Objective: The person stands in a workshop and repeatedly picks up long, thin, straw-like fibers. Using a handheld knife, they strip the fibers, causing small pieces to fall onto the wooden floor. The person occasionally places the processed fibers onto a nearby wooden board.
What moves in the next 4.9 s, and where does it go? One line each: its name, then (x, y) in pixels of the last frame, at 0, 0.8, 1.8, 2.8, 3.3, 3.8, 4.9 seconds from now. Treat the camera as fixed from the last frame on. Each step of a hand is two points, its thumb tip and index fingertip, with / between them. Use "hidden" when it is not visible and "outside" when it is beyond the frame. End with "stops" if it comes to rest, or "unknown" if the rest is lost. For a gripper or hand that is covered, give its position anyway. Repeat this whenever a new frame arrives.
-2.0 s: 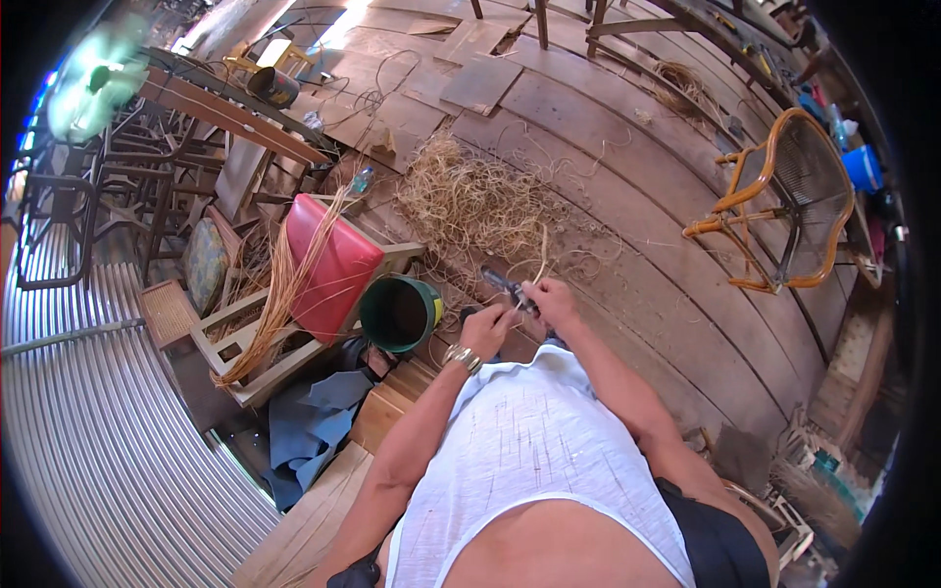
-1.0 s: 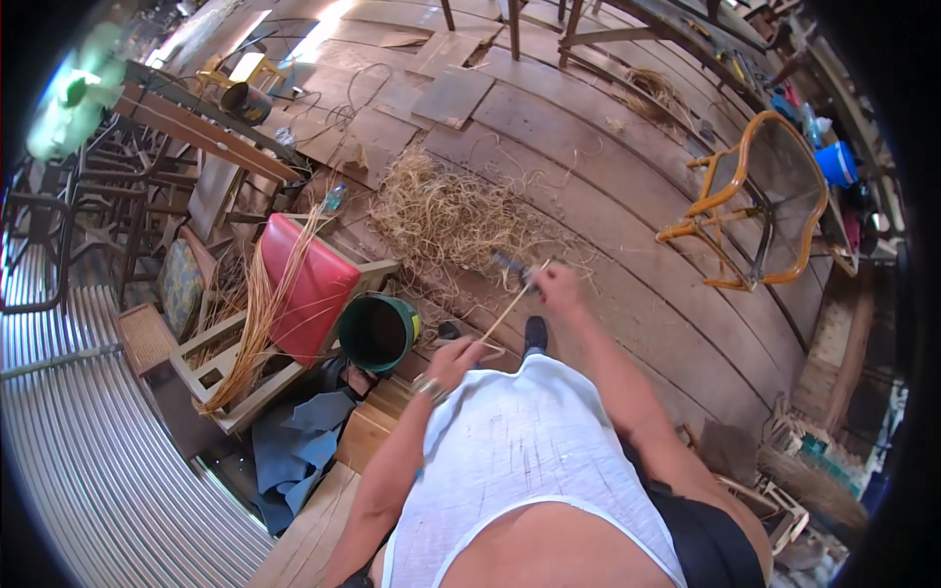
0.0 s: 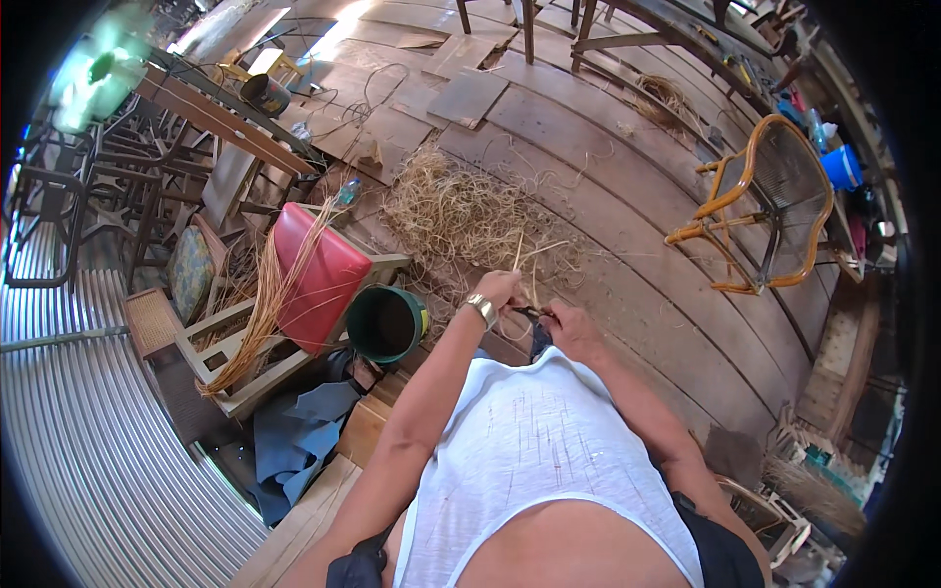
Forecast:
black metal scraping knife: (534, 313) (588, 320) (588, 271) (664, 287) (627, 296) (567, 266) (484, 337)
long thin rattan strand: (519, 272) (448, 317) (479, 315) (452, 340) (295, 432) (429, 564) outside
left hand: (519, 271)/(519, 282) (439, 336)/(444, 342) (418, 385)/(415, 396) (418, 354)/(416, 366) (268, 422)/(276, 420) (371, 579)/(382, 573) outside
right hand: (545, 319)/(548, 313) (598, 312)/(603, 314) (598, 266)/(598, 282) (674, 289)/(667, 302) (633, 288)/(636, 305) (566, 254)/(583, 262) (472, 334)/(491, 327)

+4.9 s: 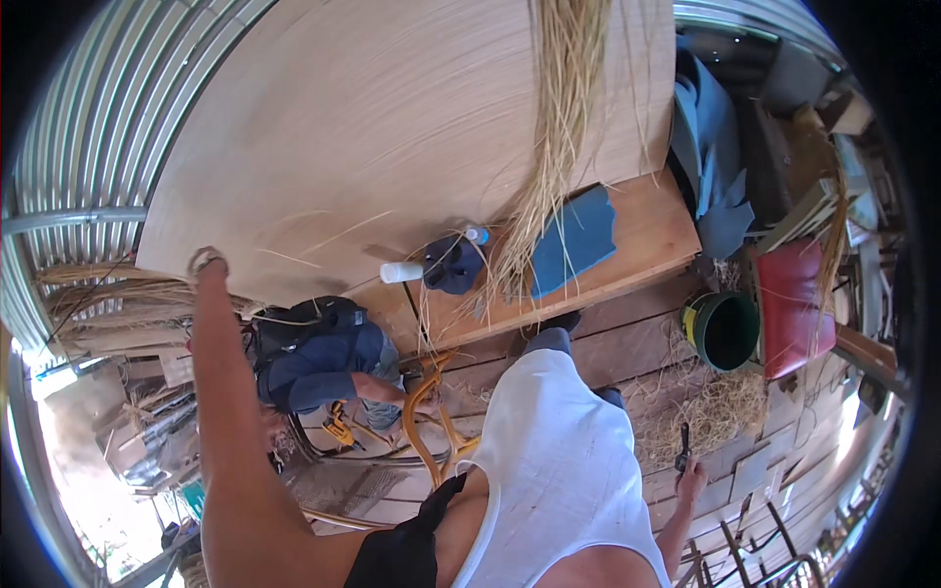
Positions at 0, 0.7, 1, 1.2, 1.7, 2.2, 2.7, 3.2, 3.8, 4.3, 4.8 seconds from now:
black metal scraping knife: (684, 456) (689, 502) (678, 505) (676, 483) (669, 472) (635, 509) (631, 468) (661, 455) (655, 480) (662, 468) (664, 464)
long thin rattan strand: (316, 247) (476, 222) (496, 210) (475, 258) (458, 217) (493, 253) (493, 261) hidden hidden hidden hidden
left hand: (208, 260)/(208, 259) (444, 228)/(446, 226) (459, 225)/(449, 203) (449, 261)/(439, 254) (438, 206)/(443, 212) (487, 286)/(485, 285) (518, 309)/(511, 303) (642, 463)/(668, 446) (688, 451)/(688, 444) (723, 425)/(720, 426) (710, 424)/(708, 423)
right hand: (693, 454)/(685, 468) (699, 502)/(690, 518) (688, 506)/(681, 518) (687, 483)/(679, 501) (677, 474)/(670, 492) (647, 512)/(635, 525) (639, 474)/(633, 487) (667, 462)/(660, 463) (650, 496)/(654, 487) (695, 498)/(700, 495) (668, 468)/(652, 468)

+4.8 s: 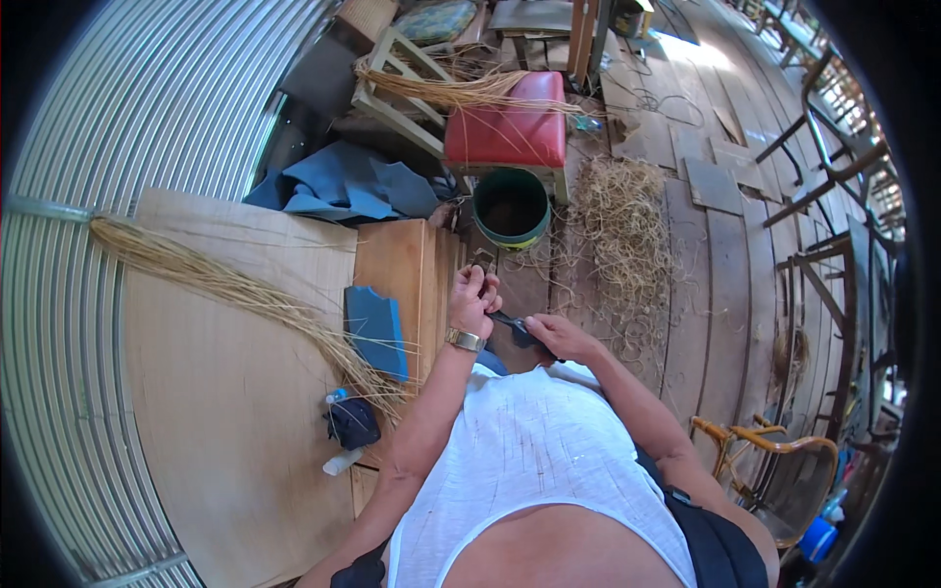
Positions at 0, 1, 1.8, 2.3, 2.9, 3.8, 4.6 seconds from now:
black metal scraping knife: (516, 326) (585, 318) (572, 323) (584, 343) (548, 308) (617, 315) (621, 338)
left hand: (476, 268)/(477, 270) (585, 323)/(581, 316) (544, 299)/(540, 260) (576, 343)/(582, 323) (542, 315)/(542, 289) (247, 258)/(236, 242) (483, 279)/(474, 274)
right hand: (528, 321)/(529, 338) (602, 310)/(588, 330) (585, 327)/(580, 341) (583, 328)/(581, 341) (550, 298)/(552, 307) (621, 313)/(625, 325) (631, 338)/(629, 349)

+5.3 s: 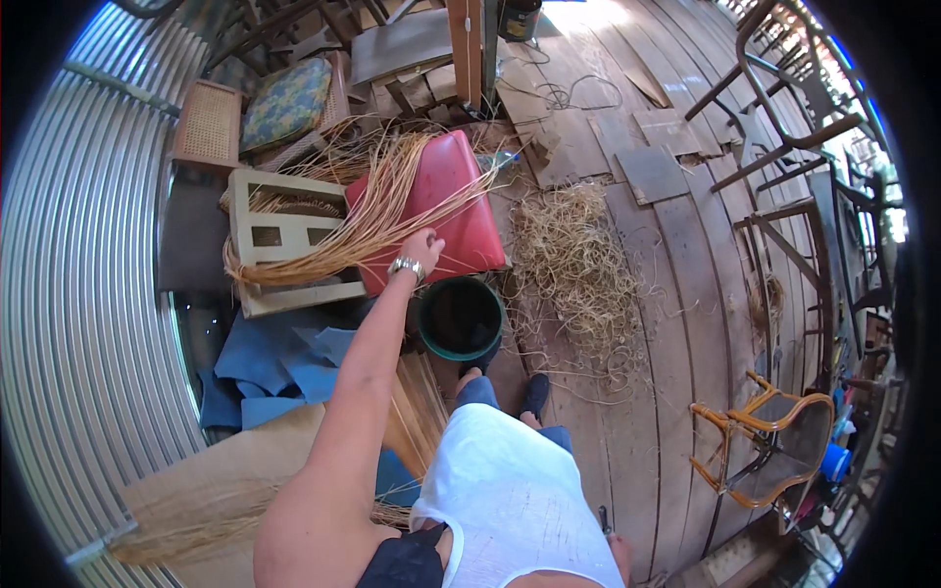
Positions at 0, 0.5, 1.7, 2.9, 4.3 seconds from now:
black metal scraping knife: (604, 526) (566, 553) (623, 412) (717, 473) (670, 419)
long thin rattan strand: hidden hidden hidden (613, 431) (606, 368)
small bunch of rattan fibers: (368, 247) (376, 259) (402, 343) (392, 308) (457, 352)
left hand: (442, 243)/(433, 235) (456, 201)/(445, 202) (596, 430)/(594, 428) (470, 349)/(458, 348) (536, 367)/(525, 375)
right hand: (612, 532)/(608, 539) (572, 547)/(567, 556) (632, 423)/(633, 428) (723, 472)/(719, 477) (675, 427)/(675, 429)

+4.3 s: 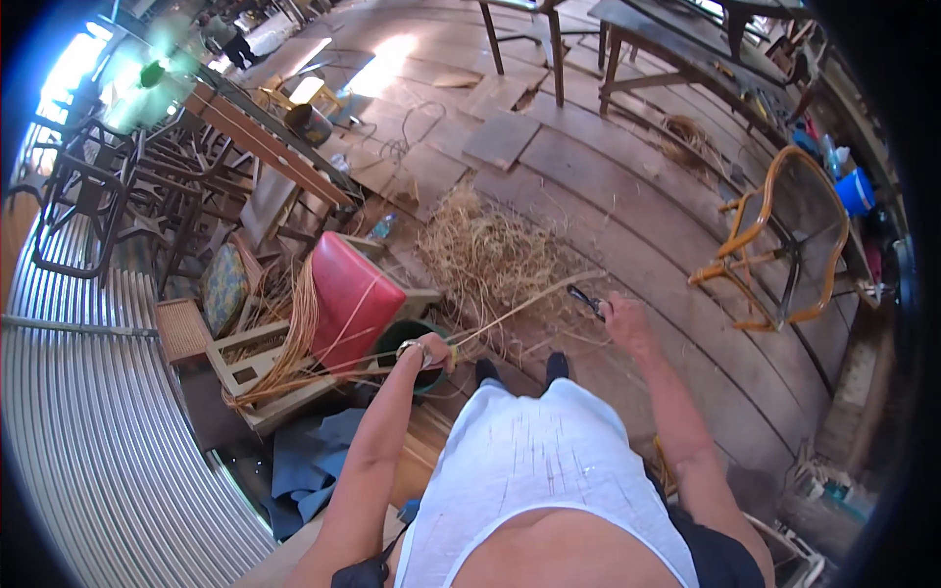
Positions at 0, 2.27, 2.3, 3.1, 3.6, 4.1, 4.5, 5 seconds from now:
black metal scraping knife: (594, 304) (611, 266) (606, 268) (538, 324) (570, 299) (607, 283) (568, 299) (599, 313)
long thin rattan strand: (515, 310) (510, 388) (512, 391) (514, 348) (525, 363) (529, 352) (507, 362) (555, 348)
small bunch of rattan fibers: (375, 372) (342, 366) stops
left hand: (452, 348)/(448, 360) (404, 479)/(394, 473) (402, 483)/(389, 472) (503, 375)/(497, 383) (450, 406)/(428, 384) (458, 403)/(454, 409) (450, 412)/(431, 395) (523, 371)/(518, 379)
right hand: (605, 307)/(611, 308) (612, 258)/(617, 275) (614, 259)/(620, 276) (545, 319)/(552, 335) (575, 295)/(583, 313) (614, 274)/(619, 292) (574, 297)/(582, 312) (607, 305)/(607, 320)

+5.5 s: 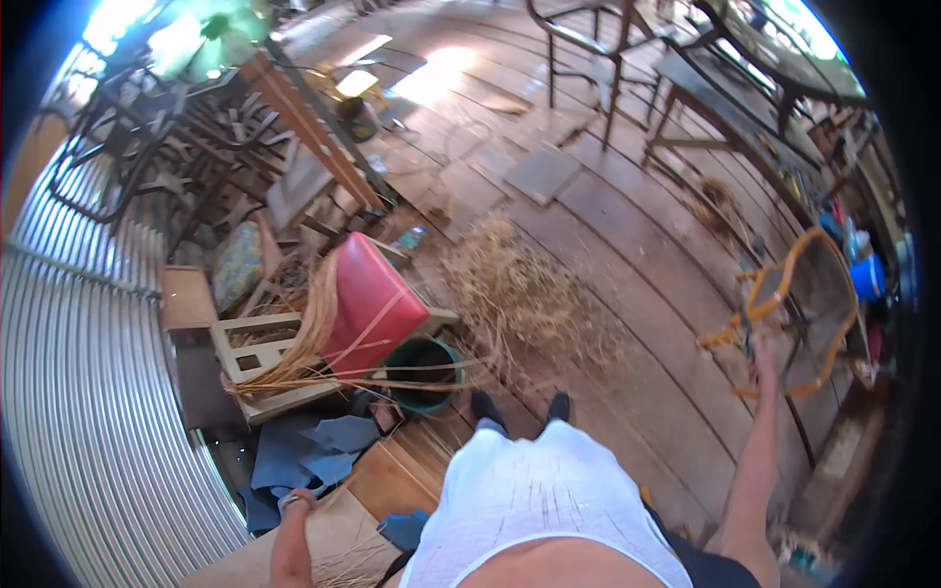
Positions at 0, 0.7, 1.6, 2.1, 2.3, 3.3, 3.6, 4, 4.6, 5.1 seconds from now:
black metal scraping knife: (750, 345) (568, 357) (628, 296) (579, 348) (580, 418) (483, 419) (475, 456) (681, 327) (488, 442) (489, 438)
long thin rattan strand: (441, 453) (562, 351) (467, 462) (525, 379) (587, 373) (414, 492) (466, 498) (508, 507) (476, 433) (502, 424)
left hand: (315, 498)/(310, 497) (550, 348)/(551, 344) (405, 493)/(406, 499) (444, 399)/(428, 374) (573, 345)/(584, 354) (414, 506)/(419, 514) (440, 522)/(444, 523) (375, 570)/(376, 573) (466, 445)/(470, 447) (501, 444)/(500, 454)
right hand: (755, 333)/(754, 348) (571, 363)/(572, 362) (634, 292)/(634, 304) (597, 346)/(601, 353) (604, 409)/(615, 410) (494, 413)/(504, 413) (480, 449)/(489, 445) (677, 320)/(685, 315) (498, 435)/(501, 437) (497, 432)/(510, 443)

